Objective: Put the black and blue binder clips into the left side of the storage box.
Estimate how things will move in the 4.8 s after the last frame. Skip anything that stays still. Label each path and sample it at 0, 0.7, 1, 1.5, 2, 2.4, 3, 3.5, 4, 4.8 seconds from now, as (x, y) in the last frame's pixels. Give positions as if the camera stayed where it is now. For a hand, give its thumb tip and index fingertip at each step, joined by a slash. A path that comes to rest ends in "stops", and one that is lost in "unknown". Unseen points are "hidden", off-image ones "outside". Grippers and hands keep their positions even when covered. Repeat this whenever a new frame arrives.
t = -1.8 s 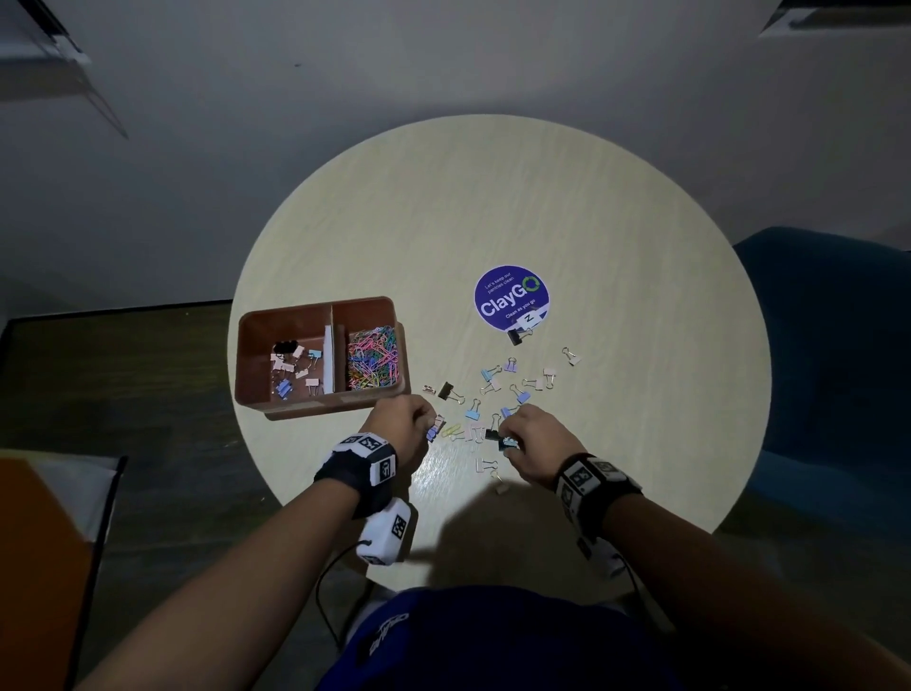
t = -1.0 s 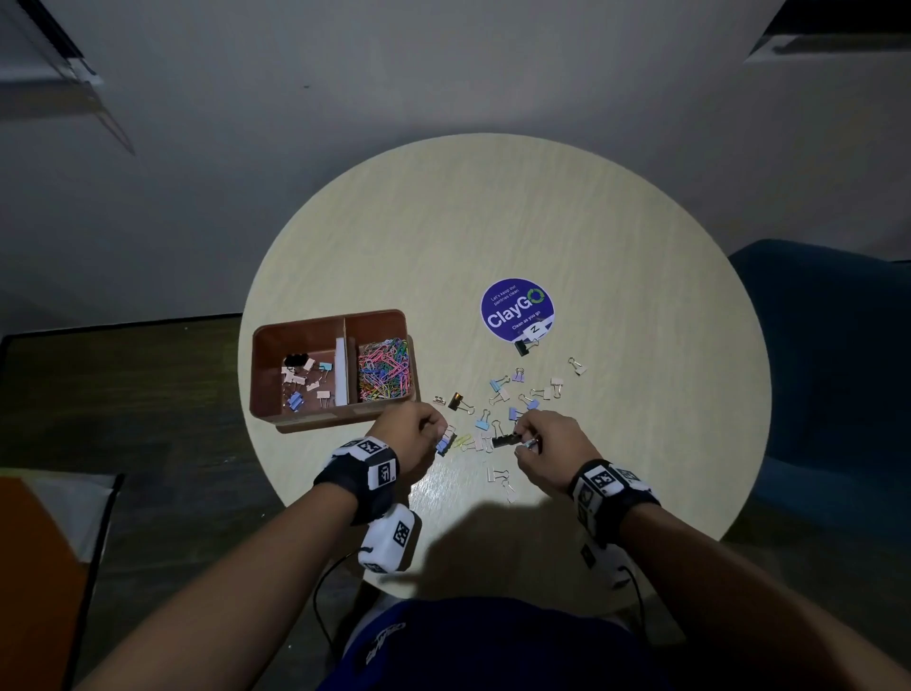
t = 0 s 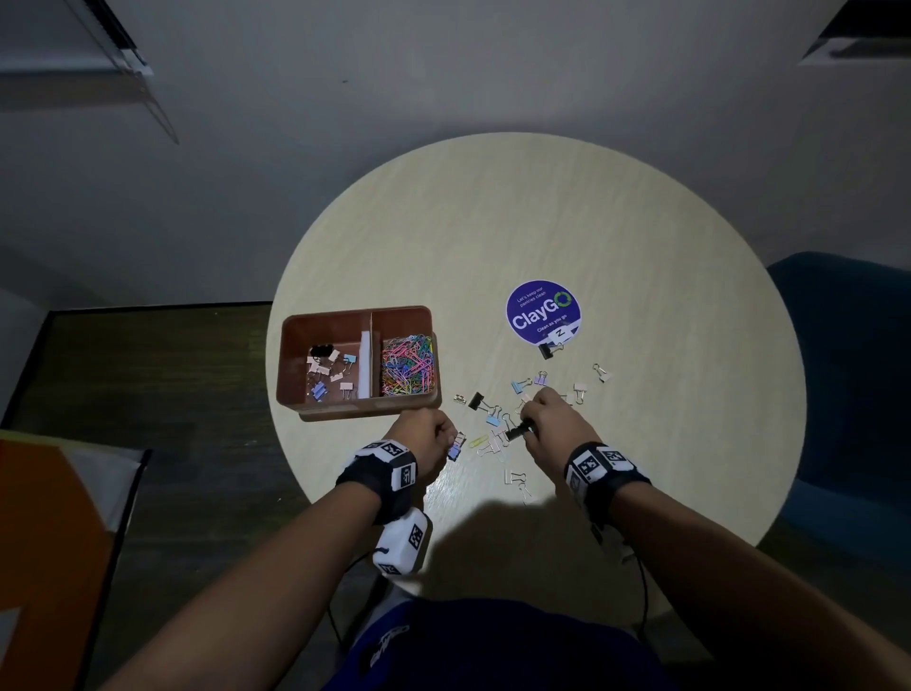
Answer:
blue binder clip: (455, 447) (397, 361) hidden hidden hidden hidden hidden hidden hidden hidden
black binder clip: (517, 430) (422, 354) hidden hidden hidden hidden hidden hidden hidden hidden
left hand: (448, 431)/(452, 436) (385, 345)/(390, 343) (304, 339)/(311, 334) (412, 380)/(420, 383) (460, 459)/(473, 442) (483, 447)/(493, 445) (481, 466)/(489, 456) (459, 466)/(472, 452) (451, 416)/(454, 405) (365, 373)/(370, 366)
right hand: (529, 428)/(525, 420) (411, 368)/(421, 352) (322, 350)/(331, 339) (490, 356)/(491, 369) (555, 480)/(555, 444) (562, 458)/(555, 449) (531, 501)/(521, 495) (546, 487)/(537, 483) (501, 425)/(495, 419) (474, 354)/(467, 354)

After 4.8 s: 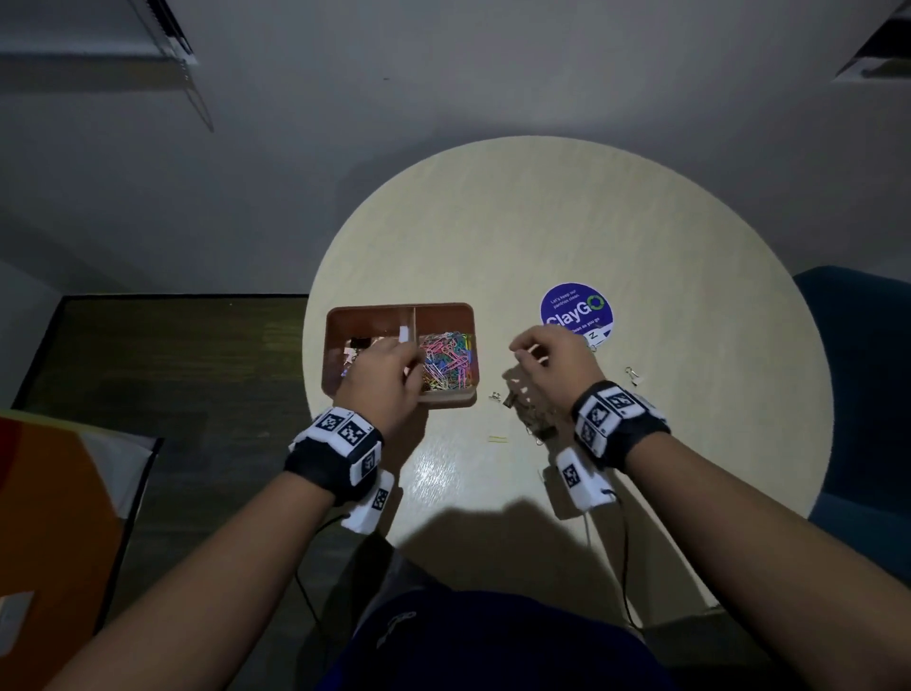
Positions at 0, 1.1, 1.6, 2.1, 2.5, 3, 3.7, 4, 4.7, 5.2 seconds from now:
black binder clip: (551, 432) (551, 432) hidden hidden hidden (538, 357) hidden hidden hidden hidden
left hand: (416, 367)/(420, 360) (514, 417)/(518, 403) (506, 417)/(513, 408) (509, 423)/(512, 407) (516, 426)/(519, 412) (490, 370)/(487, 353) (432, 358)/(434, 351) (534, 408)/(530, 405) (548, 421)/(549, 413) (540, 425)/(542, 417)
right hand: (520, 352)/(514, 352) (558, 477)/(550, 462) (550, 434)/(545, 421) (560, 435)/(557, 431) (575, 429)/(571, 430) (532, 360)/(526, 351) (532, 355)/(520, 354) (622, 411)/(607, 395) (610, 408)/(599, 402) (615, 409)/(606, 404)

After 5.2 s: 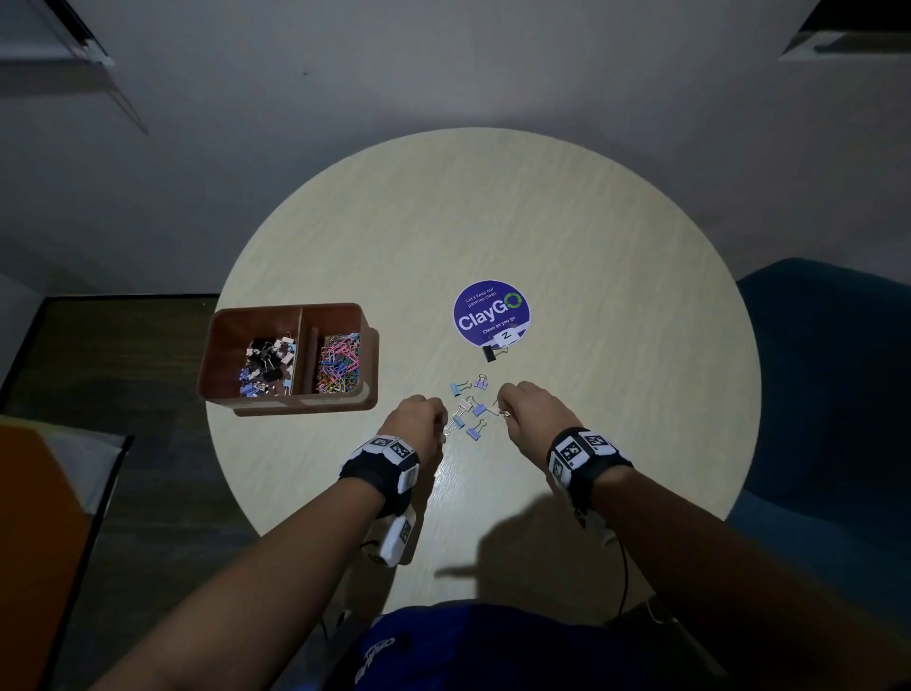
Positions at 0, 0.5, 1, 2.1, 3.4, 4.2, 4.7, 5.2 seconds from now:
periwinkle binder clip: (478, 409) (478, 409) (478, 409) (478, 409) (478, 409) (495, 396) (503, 394) (495, 382)
left hand: (436, 428)/(442, 420) (451, 440)/(455, 435) (450, 443)/(455, 435) (261, 333)/(266, 333) (456, 409)/(462, 400) (479, 384)/(491, 382) (457, 373)/(464, 368) (452, 387)/(456, 384)
right hand: (514, 412)/(506, 406) (508, 416)/(497, 408) (507, 424)/(504, 422) (327, 346)/(320, 341) (494, 413)/(492, 404) (506, 412)/(502, 422) (515, 410)/(511, 406) (498, 358)/(495, 355)

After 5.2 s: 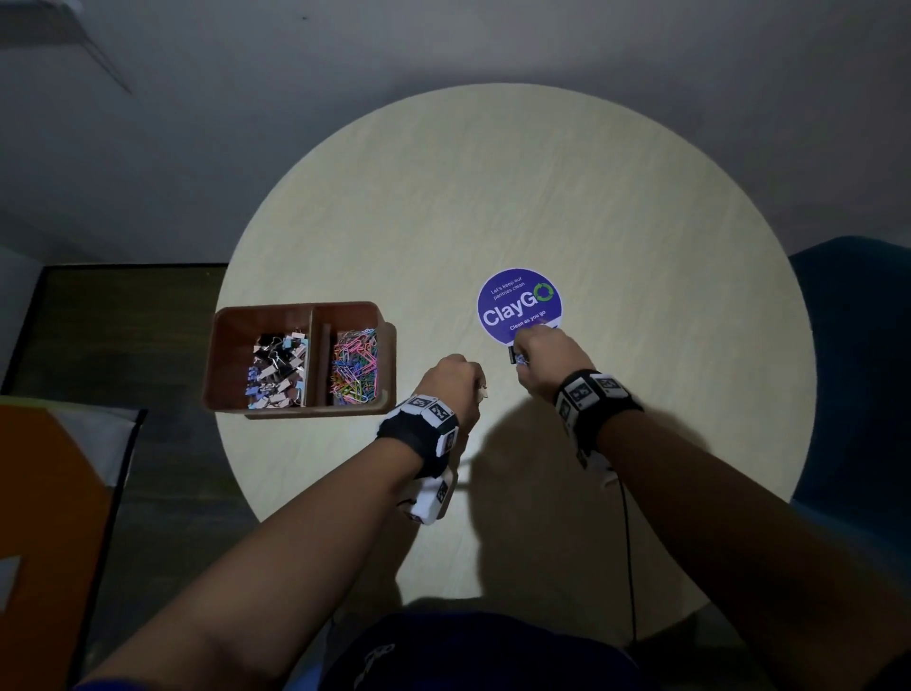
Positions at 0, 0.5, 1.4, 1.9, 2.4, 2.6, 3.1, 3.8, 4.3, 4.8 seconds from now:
black binder clip: (514, 355) (510, 378) hidden hidden hidden hidden hidden hidden hidden hidden
white paper clip: hidden hidden hidden hidden hidden (445, 439) (463, 435) (479, 427) (470, 428) hidden
left hand: (476, 392)/(480, 388) (474, 402)/(475, 399) (228, 348)/(237, 333) (408, 459)/(409, 451) (402, 456)/(405, 448) (408, 450)/(413, 444) (452, 432)/(454, 420) (452, 430)/(464, 425) (448, 444)/(448, 432) (313, 348)/(319, 347)
right hand: (527, 362)/(523, 357) (521, 390)/(512, 378) (305, 336)/(307, 330) (426, 482)/(445, 461) (448, 491)/(456, 489) (459, 448)/(455, 441) (472, 441)/(469, 446) (487, 438)/(487, 441) (478, 434)/(478, 436) (357, 361)/(356, 354)

